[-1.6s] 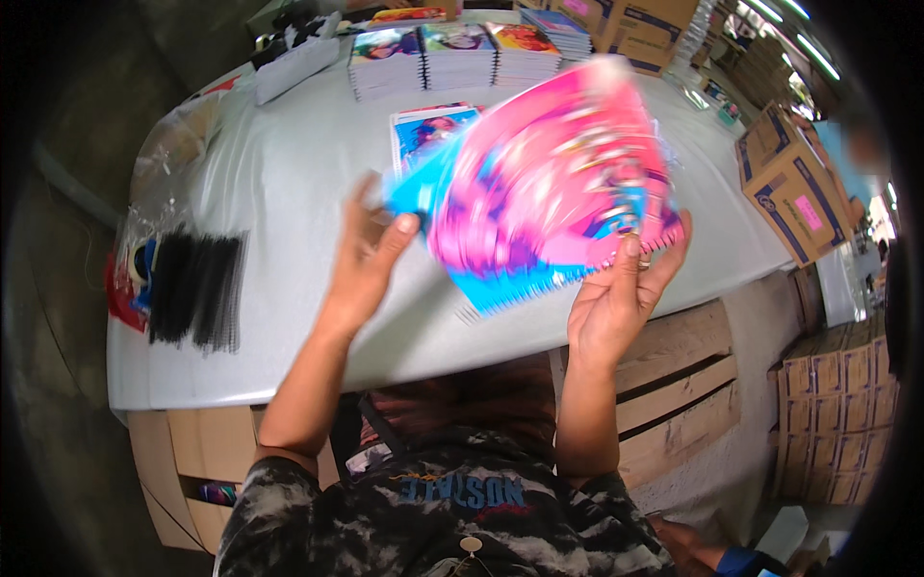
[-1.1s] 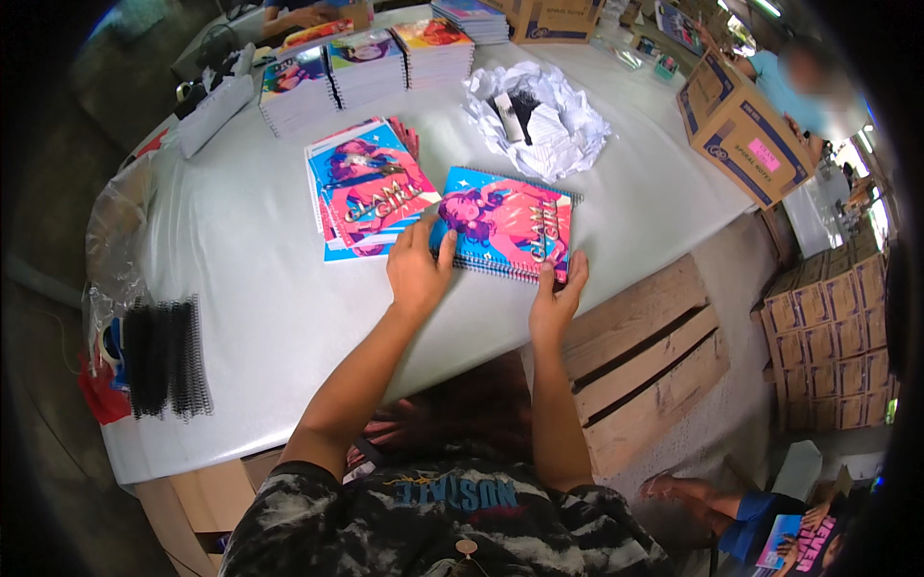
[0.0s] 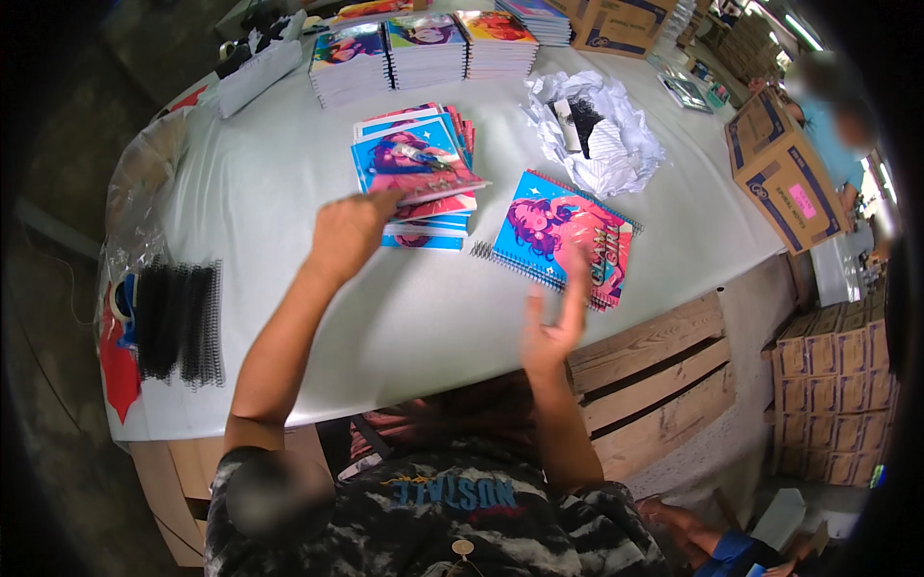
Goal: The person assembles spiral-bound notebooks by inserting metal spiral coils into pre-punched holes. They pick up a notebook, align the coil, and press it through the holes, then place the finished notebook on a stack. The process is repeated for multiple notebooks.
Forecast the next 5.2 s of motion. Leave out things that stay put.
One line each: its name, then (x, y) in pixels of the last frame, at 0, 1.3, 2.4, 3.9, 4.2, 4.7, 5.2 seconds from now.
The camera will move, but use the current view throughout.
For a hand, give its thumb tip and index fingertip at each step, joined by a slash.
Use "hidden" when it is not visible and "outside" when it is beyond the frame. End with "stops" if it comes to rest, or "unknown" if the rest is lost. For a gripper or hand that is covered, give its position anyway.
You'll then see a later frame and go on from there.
pink and blue Glam Girl notebook: (416, 167) (381, 334) (388, 306) (383, 330) (384, 336) (373, 346) (355, 367)
black spiral coil: hidden (222, 318) (307, 268) (312, 289) (285, 278) (261, 281) (260, 323)
left hand: (373, 213)/(391, 191) (225, 368)/(216, 368) (303, 274)/(303, 282) (314, 293)/(312, 267) (310, 295)/(311, 280) (361, 348)/(329, 282) (322, 363)/(214, 314)
right hand: (531, 286)/(579, 249) (440, 333)/(427, 316) (452, 307)/(446, 286) (450, 335)/(432, 314) (446, 341)/(427, 320) (436, 352)/(422, 330) (416, 376)/(406, 348)

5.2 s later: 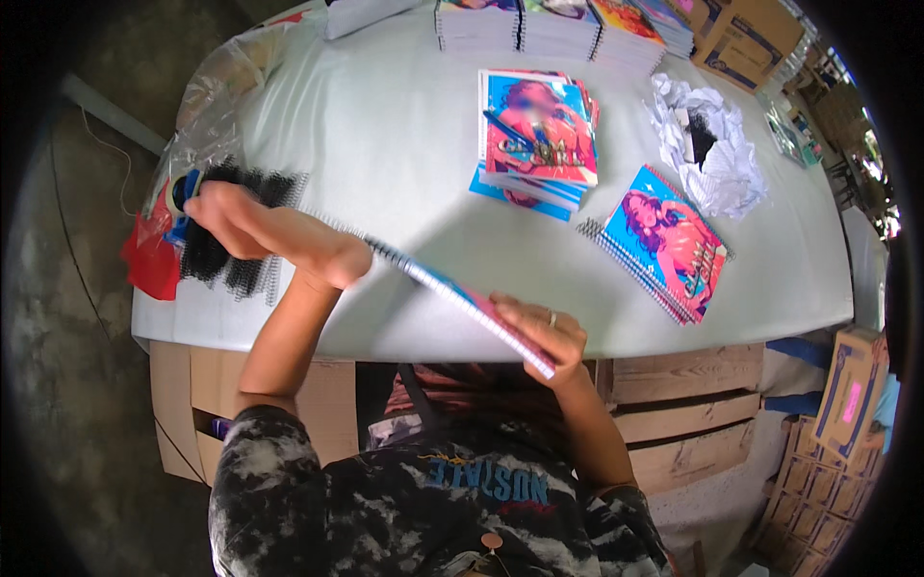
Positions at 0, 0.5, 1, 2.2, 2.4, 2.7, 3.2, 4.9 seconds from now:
pink and blue Glam Girl notebook: (465, 306) (487, 303) (488, 314) (480, 301) (470, 257) (475, 257) hidden (675, 237)
black spiral coil: (354, 235) (379, 221) (345, 214) (445, 257) (445, 232) (449, 247) (409, 221) (700, 207)
left hand: (408, 296)/(303, 212) (455, 362)/(432, 278) (458, 342)/(424, 230) (500, 358)/(475, 236) (511, 375)/(522, 325) (503, 393)/(509, 283) (524, 380)/(525, 274) (630, 203)/(618, 203)
right hand: (503, 335)/(504, 303) (506, 327)/(506, 297) (514, 321)/(501, 297) (492, 323)/(490, 294) (503, 313)/(506, 279) (494, 317)/(498, 286) (488, 329)/(491, 288) (711, 288)/(705, 275)

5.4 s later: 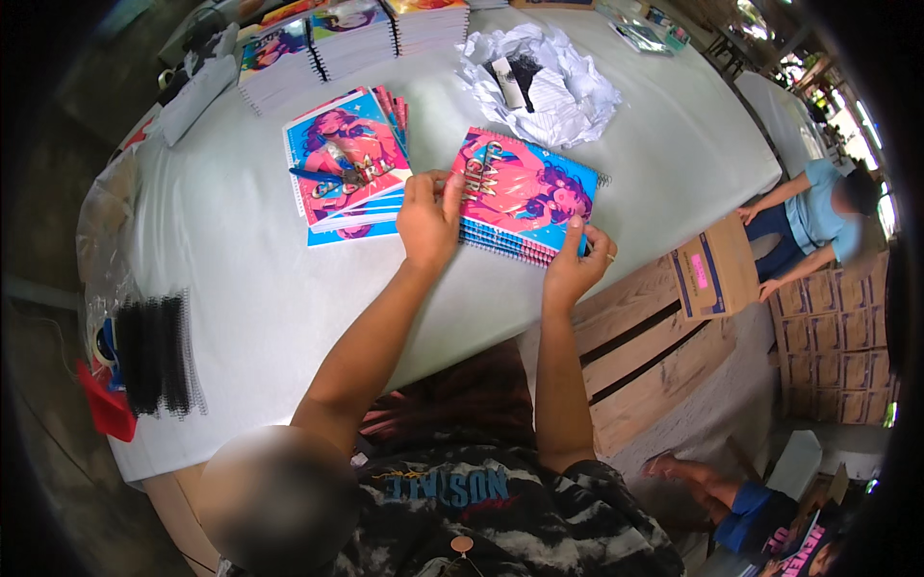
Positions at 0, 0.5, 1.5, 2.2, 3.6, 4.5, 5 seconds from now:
pink and blue Glam Girl notebook: (346, 156) (338, 154) (208, 316) (279, 339) (385, 301) (459, 263) (368, 296)
left hand: (451, 180)/(446, 183) (341, 202)/(353, 184) (160, 376)/(159, 360) (300, 390)/(281, 369) (331, 318)/(319, 289) (332, 220)/(327, 177) (303, 329)/(302, 303)
right hand: (575, 221)/(581, 231) (570, 238)/(602, 234) (338, 192)/(328, 186) (304, 393)/(281, 384) (428, 304)/(435, 285) (491, 283)/(498, 265) (412, 302)/(401, 283)

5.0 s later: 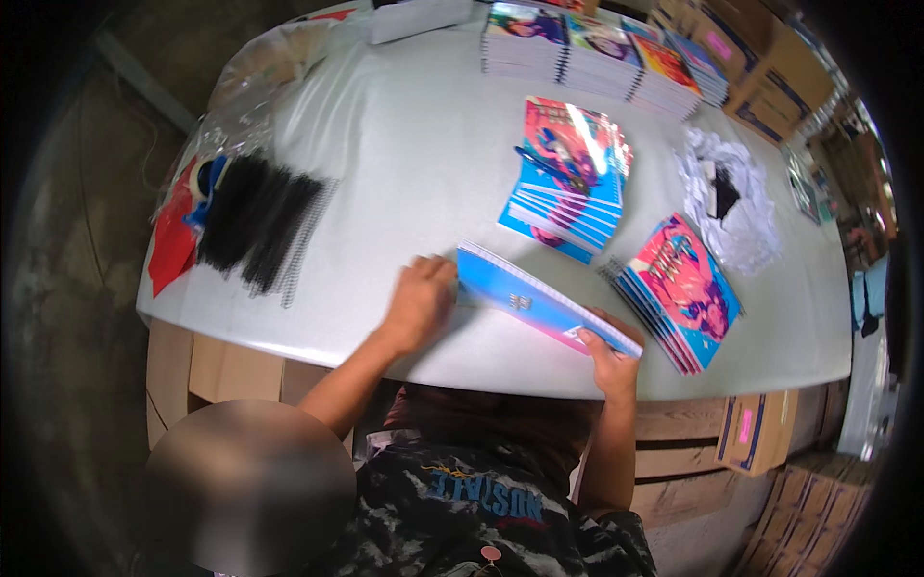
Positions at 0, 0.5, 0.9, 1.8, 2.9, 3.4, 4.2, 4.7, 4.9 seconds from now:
pink and blue Glam Girl notebook: (541, 303) (552, 291) (565, 297) (571, 304) (553, 331) (538, 340) (492, 356) (509, 351) (508, 377)
black spiral coil: hidden (309, 241) (334, 213) (487, 232) (446, 223) (439, 240) (412, 289) (441, 286) (395, 263)
black spiral coil: hidden (319, 231) (504, 254) stops
left hand: (442, 290)/(457, 267) (285, 284)/(283, 278) (291, 214)/(296, 193) (489, 217)/(473, 256) (472, 281)/(481, 266) (478, 353)/(483, 280) (418, 325)/(356, 220) (478, 438)/(507, 377) (485, 405)/(473, 312)
right hand: (579, 331)/(582, 311) (595, 320)/(592, 300) (603, 326)/(608, 304) (605, 338)/(610, 316) (583, 358)/(583, 337) (558, 371)/(563, 350) (522, 388)/(522, 364) (526, 383)/(537, 360) (523, 381)/(520, 360)

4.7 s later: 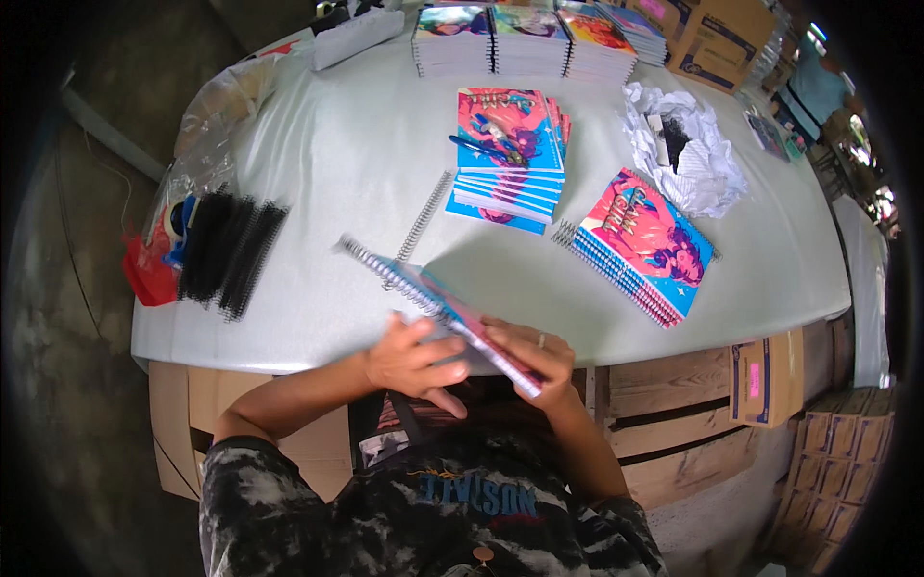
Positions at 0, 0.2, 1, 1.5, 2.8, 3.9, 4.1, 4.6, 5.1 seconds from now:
pink and blue Glam Girl notebook: (462, 325) (466, 351) (448, 315) (453, 296) (493, 328) (645, 234) stops
pink and blue Glam Girl notebook: (505, 130) (505, 130) (505, 130) (505, 130) (505, 130) (508, 126) (495, 136) (544, 106) (504, 308)
black spiral coil: (393, 277) (342, 261) (395, 276) (424, 270) (538, 297) (622, 261) stops
left hand: (456, 423)/(462, 350) (453, 386)/(414, 290) (442, 390)/(429, 293) (478, 424)/(493, 352) (486, 285)/(489, 277) (487, 185)/(487, 141) (478, 196)/(492, 160) (486, 96)/(484, 85) (442, 302)/(446, 281)
right hand: (489, 356)/(492, 329) (486, 354)/(476, 332) (470, 354)/(471, 321) (464, 353)/(468, 307) (511, 295)/(528, 281) (680, 304)/(696, 310) (679, 311)/(706, 321) (624, 283)/(655, 264) (540, 325)/(547, 315)

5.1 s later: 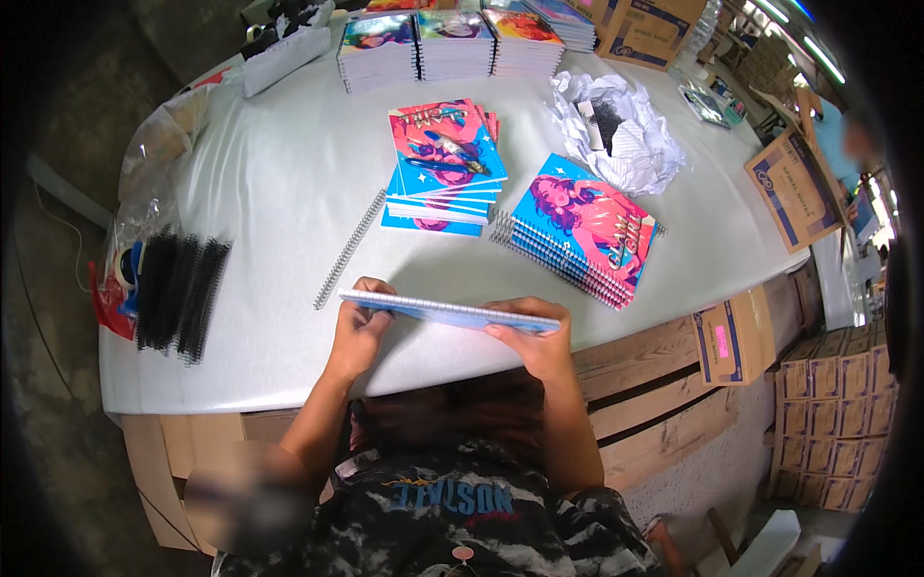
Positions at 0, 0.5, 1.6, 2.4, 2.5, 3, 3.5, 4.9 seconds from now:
pink and blue Glam Girl notebook: (450, 313) (445, 300) (447, 292) (454, 287) (455, 287) (452, 294) (451, 304) (450, 343)
black spiral coil: (349, 248) (350, 242) (334, 295) (352, 246) (354, 245) (339, 246) (362, 261) (325, 263)
left hand: (391, 315)/(391, 293) (337, 292)/(324, 263) (356, 329)/(350, 293) (354, 244)/(357, 260) (357, 242)/(358, 260) (356, 253)/(364, 224) (354, 271)/(363, 240) (410, 404)/(406, 344)
right hand: (488, 325)/(493, 314) (496, 321)/(488, 297) (503, 311)/(501, 286) (510, 305)/(510, 279) (511, 306)/(507, 282) (504, 311)/(495, 290) (494, 321)/(481, 301) (470, 349)/(465, 328)

